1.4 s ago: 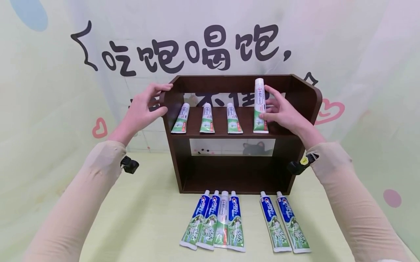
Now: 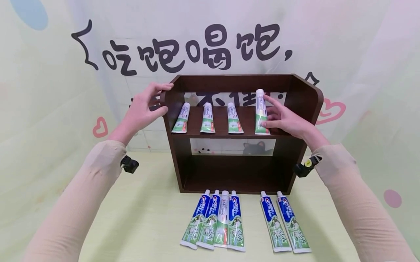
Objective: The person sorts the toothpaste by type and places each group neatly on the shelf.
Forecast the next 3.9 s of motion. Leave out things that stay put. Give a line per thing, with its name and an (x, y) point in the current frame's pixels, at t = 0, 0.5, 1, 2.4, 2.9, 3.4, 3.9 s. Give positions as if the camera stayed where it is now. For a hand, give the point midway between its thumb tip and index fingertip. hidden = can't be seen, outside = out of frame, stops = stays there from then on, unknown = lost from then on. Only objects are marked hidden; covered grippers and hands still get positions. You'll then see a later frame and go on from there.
right hand: (254, 109) (253, 114) (252, 116) (252, 115) (254, 103) (244, 111) (232, 133)

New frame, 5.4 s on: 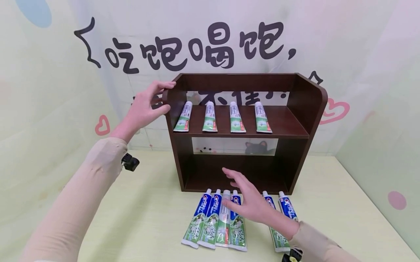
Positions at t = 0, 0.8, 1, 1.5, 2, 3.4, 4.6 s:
blue and green Crest toothpaste tube: (238, 222) (238, 222) (238, 222) (238, 222) (238, 221) (250, 221) (250, 221)
right hand: (215, 184) (213, 202) (213, 205) (214, 210) (219, 213) (221, 210) (213, 210)

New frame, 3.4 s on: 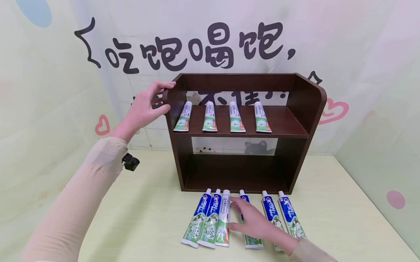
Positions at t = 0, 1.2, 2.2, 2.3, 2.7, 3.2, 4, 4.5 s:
right hand: (221, 209) (213, 209) (212, 208) (213, 208) (215, 207) (217, 207) (220, 215) (220, 213)

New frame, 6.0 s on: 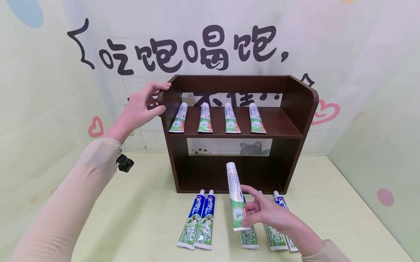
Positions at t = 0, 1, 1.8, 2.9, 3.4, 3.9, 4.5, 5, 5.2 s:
white and green toothpaste tube: (236, 198) (269, 157) (288, 135) (285, 131) (286, 131) (284, 128) (283, 125) (282, 123) (281, 122)
right hand: (232, 202) (264, 164) (283, 142) (283, 137) (282, 139) (283, 139) (283, 136) (281, 133) (281, 133)

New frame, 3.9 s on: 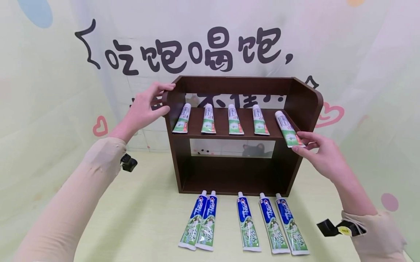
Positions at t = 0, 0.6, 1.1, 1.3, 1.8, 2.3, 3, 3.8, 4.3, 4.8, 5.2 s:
white and green toothpaste tube: (287, 130) (286, 127) (285, 125) stops
right hand: (287, 141) (286, 138) (285, 135) (284, 134) (284, 133) (284, 131) (286, 132) (293, 143) (293, 158) (286, 172) (283, 182)

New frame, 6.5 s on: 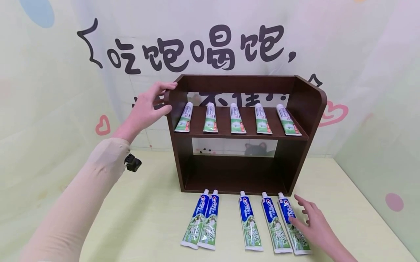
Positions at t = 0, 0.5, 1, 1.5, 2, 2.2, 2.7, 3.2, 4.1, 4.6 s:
blue and green Crest toothpaste tube: (292, 223) (292, 223) (292, 224) (291, 224) (291, 224) (291, 224) (290, 221) (285, 215) (255, 193) (237, 181)
right hand: (284, 205) (282, 210) (279, 214) (278, 212) (278, 212) (278, 211) (280, 209) (277, 204) (248, 186) (231, 173)

